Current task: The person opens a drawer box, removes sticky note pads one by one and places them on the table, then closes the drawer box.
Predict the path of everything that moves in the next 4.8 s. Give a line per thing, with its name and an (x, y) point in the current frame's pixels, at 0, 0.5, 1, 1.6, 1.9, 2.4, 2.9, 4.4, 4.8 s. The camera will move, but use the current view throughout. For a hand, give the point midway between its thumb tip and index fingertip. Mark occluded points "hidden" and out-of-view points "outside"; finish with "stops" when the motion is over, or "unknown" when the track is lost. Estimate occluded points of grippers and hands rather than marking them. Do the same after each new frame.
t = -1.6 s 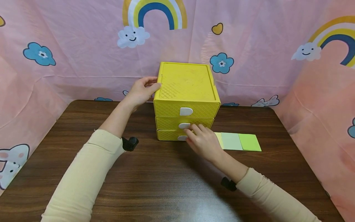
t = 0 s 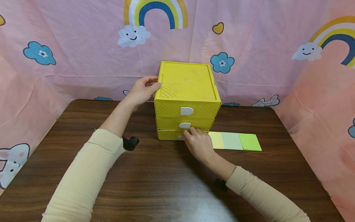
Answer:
yellow plastic drawer with white handle: (180, 135) (180, 135) (180, 136) (180, 139) (181, 140) (181, 141) (182, 145) (182, 152) (182, 154)
pink sticky note pad: hidden hidden hidden (170, 133) (170, 134) (169, 136) (169, 140) (168, 152) (168, 154)
right hand: (181, 135) (181, 135) (180, 138) (181, 142) (181, 146) (179, 152) (177, 157) (178, 174) (178, 177)

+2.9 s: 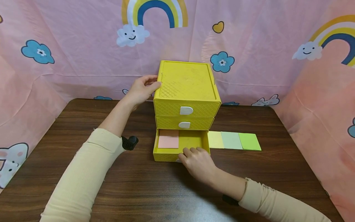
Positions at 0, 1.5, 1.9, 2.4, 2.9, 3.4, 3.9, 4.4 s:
yellow plastic drawer with white handle: (181, 144) (182, 152) (182, 154) (182, 156) stops
pink sticky note pad: (169, 139) (167, 152) (168, 154) (167, 156) stops
right hand: (177, 157) (177, 174) (177, 177) (177, 181) (178, 182) (179, 183) (179, 183) (173, 176)

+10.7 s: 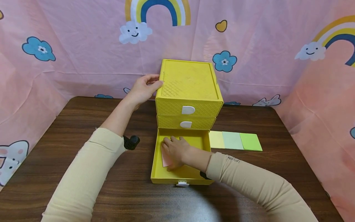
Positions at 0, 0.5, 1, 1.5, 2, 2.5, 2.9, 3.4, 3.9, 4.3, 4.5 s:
pink sticky note pad: (169, 157) (169, 157) (174, 154) (177, 157) (188, 154) (201, 149) (213, 146) (227, 145) (236, 145) (244, 143) (247, 142)
right hand: (159, 156) (161, 156) (165, 152) (169, 156) (179, 152) (192, 149) (204, 146) (218, 147) (227, 146) (234, 143) (237, 142)

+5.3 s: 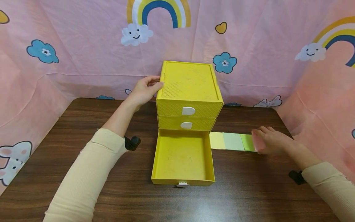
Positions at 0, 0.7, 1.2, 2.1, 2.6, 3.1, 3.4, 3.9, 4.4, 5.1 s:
pink sticky note pad: (259, 142) (266, 143) (269, 144) (267, 144) (267, 143) (266, 144) (271, 144) stops
right hand: (249, 141) (256, 142) (260, 143) (257, 144) (257, 144) (255, 143) (253, 142) (251, 132) (245, 129) (231, 133)

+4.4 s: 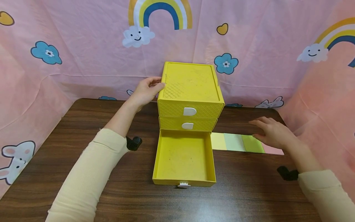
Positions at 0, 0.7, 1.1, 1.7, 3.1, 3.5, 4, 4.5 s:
right hand: (246, 129) (232, 133) (222, 138) (210, 150) (180, 185) (176, 188) (178, 185) (179, 184)

